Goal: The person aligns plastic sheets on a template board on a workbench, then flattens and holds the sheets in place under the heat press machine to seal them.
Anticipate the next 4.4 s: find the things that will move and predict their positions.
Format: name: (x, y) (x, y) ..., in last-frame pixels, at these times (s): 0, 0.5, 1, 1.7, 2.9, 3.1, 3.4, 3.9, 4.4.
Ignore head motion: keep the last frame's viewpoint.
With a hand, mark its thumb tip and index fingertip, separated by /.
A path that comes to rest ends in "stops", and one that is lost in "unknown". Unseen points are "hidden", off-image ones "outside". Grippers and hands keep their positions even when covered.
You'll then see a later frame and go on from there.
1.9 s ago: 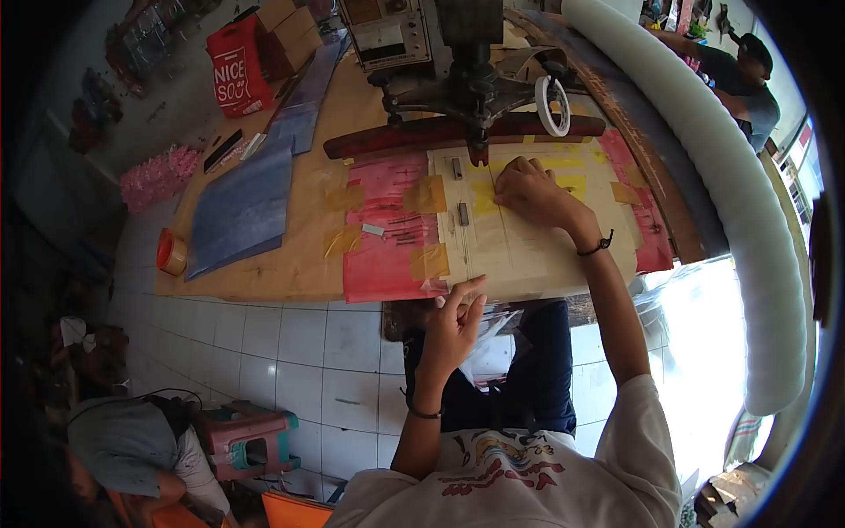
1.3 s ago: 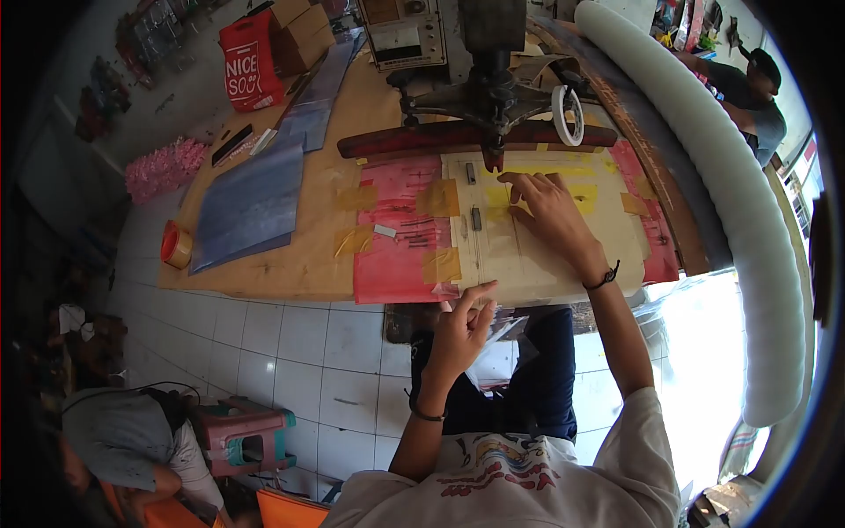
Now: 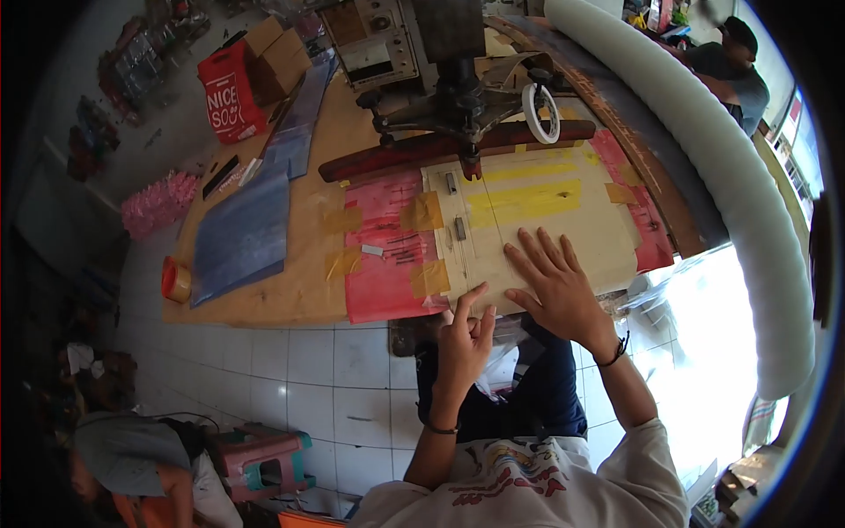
left hand: (491, 312)/(483, 288) (491, 309)/(477, 276) (490, 307)/(473, 270) (489, 306)/(474, 271) stops
right hand: (512, 291)/(513, 244) (489, 212)/(489, 179) (467, 195)/(470, 168) (454, 184)/(465, 163) (517, 224)/(516, 196) stops

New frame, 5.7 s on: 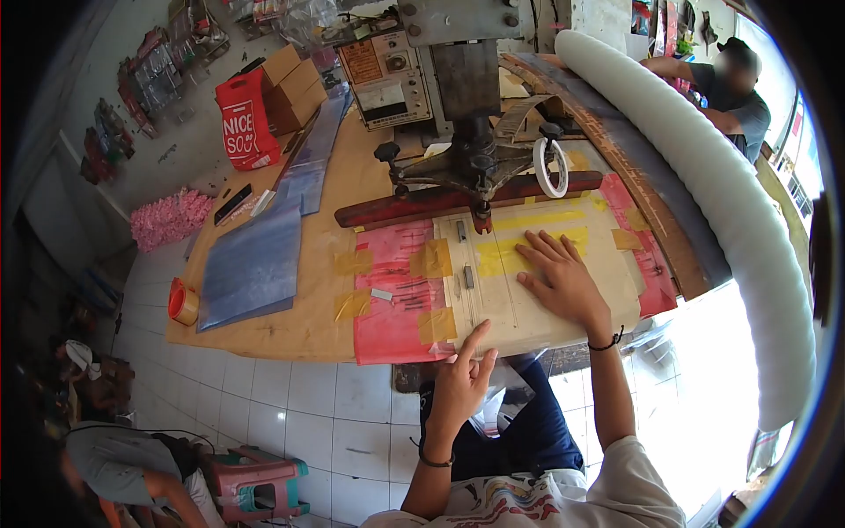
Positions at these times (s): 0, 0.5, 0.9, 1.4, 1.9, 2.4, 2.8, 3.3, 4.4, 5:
right hand: (523, 277)/(522, 248) (523, 277)/(523, 247) (525, 275)/(525, 245) (550, 308)/(550, 293) (558, 326)/(549, 309) (556, 328)/(550, 310) (555, 328)/(549, 312) (553, 325)/(548, 313) (496, 261)/(496, 232) (513, 269)/(520, 236)

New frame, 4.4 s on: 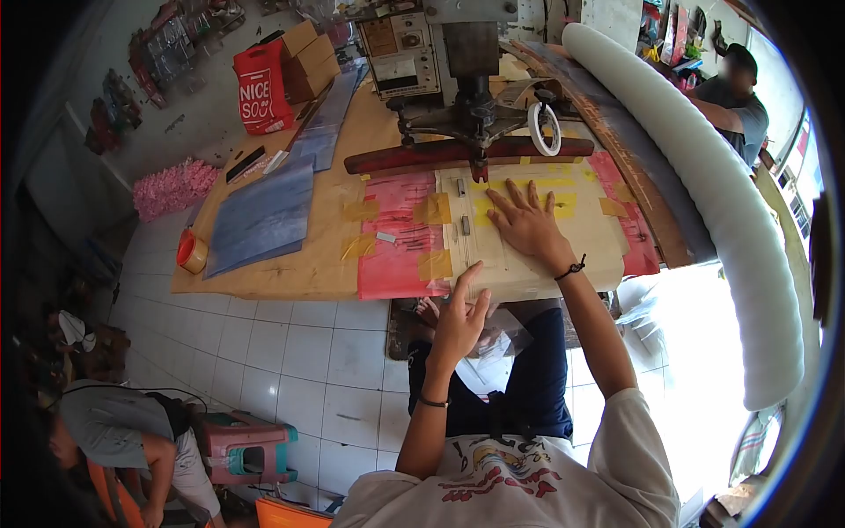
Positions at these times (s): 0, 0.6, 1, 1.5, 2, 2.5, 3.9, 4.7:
clear plastic sheet: (516, 249) (519, 251) (517, 254) (516, 251) (532, 255) (596, 422) hidden hidden
stack of clear plastic sheets: (499, 339) (499, 339) (499, 339) (505, 330) (496, 333) (498, 338) (528, 361) (477, 390)
left hand: (487, 289)/(476, 260) (486, 293)/(474, 263) (491, 298)/(476, 267) (519, 336)/(517, 316) (500, 345)/(494, 341) (482, 325)/(495, 329) (536, 402)/(552, 390) (530, 432)/(548, 423)
right hand: (492, 213)/(492, 190) (506, 220)/(514, 194) (523, 248)/(531, 222) (511, 226)/(511, 204) (549, 217)/(557, 211) (617, 428)/(614, 419) (531, 339)/(496, 347) (514, 413)/(491, 380)

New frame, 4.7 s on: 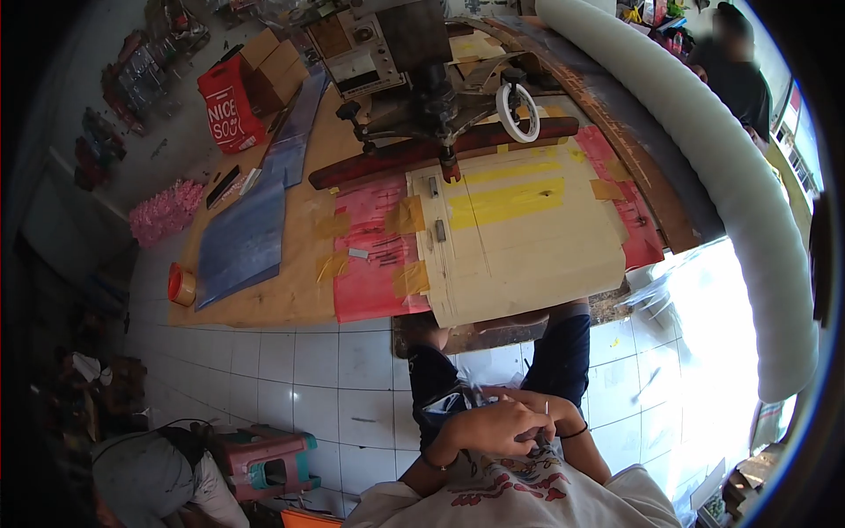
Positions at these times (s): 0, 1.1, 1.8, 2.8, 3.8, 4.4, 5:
clear plastic sheet: hidden (514, 358) (491, 286) (492, 269) (492, 259) stops
stack of clear plastic sheets: (465, 409) (447, 402) (484, 339) stops
left hand: (527, 444)/(546, 434) (528, 441)/(556, 426) (458, 354)/(450, 317) (474, 301)/(470, 271) (458, 295)/(453, 267) stops
right hand: (510, 424)/(485, 390) (570, 372)/(551, 347) (485, 228)/(481, 200) (457, 218)/(458, 185) (446, 185)/(442, 162) (443, 181)/(443, 163) (441, 178)/(441, 159)

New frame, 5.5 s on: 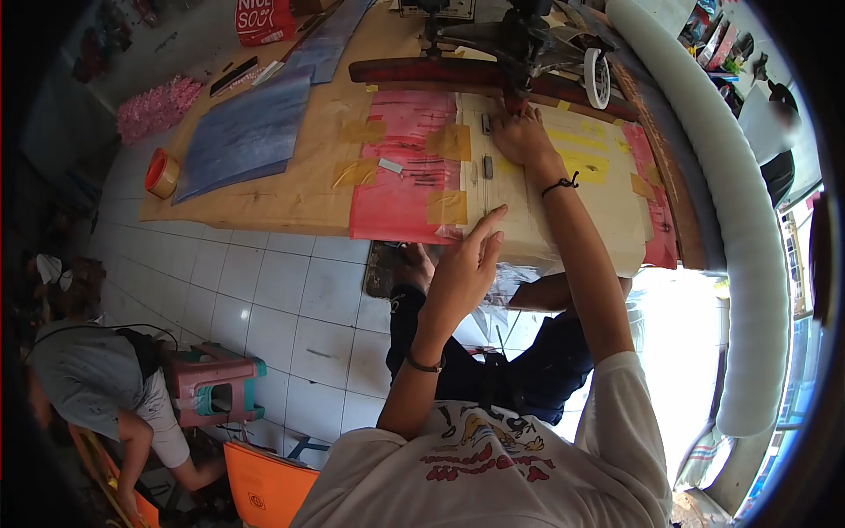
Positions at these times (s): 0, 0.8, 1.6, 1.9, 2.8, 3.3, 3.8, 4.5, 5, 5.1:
right hand: (493, 118)/(495, 99) (495, 116)/(494, 99) (494, 122)/(490, 101) (495, 121)/(488, 98) (508, 139)/(501, 118) (508, 139)/(501, 118) (564, 185)/(556, 159) (602, 223)/(596, 214) (592, 245)/(590, 227) (591, 247)/(589, 228)

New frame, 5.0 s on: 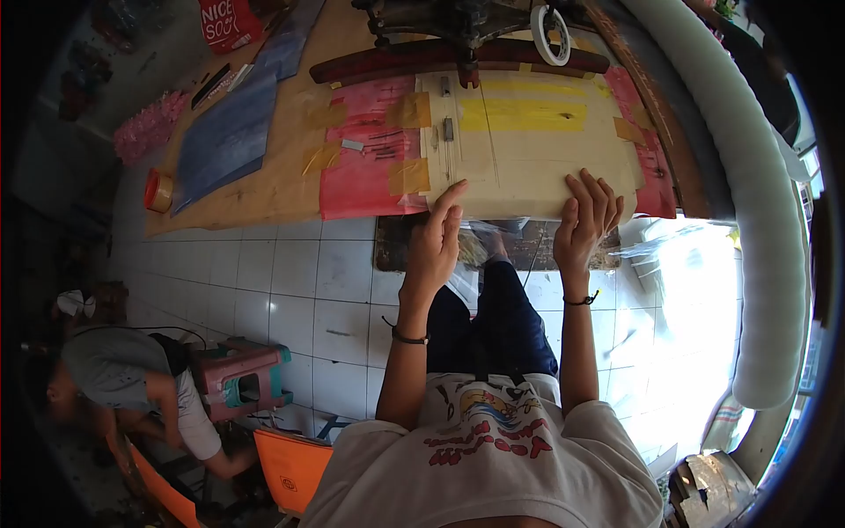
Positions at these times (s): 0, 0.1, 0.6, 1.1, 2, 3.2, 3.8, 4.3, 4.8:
left hand: (459, 208)/(461, 179) (458, 212)/(460, 182) (461, 219)/(459, 186) (474, 216)/(465, 179) (468, 209)/(470, 186) (469, 205)/(474, 193) (469, 204)/(474, 193) (470, 205)/(474, 194) (471, 203)/(470, 178)
right hand: (572, 198)/(569, 178) (571, 199)/(568, 180) (570, 200)/(567, 179) (569, 207)/(568, 187) (493, 140)/(497, 112) (502, 113)/(503, 92) (484, 128)/(483, 108) (508, 140)/(520, 108) (477, 112)/(484, 80)

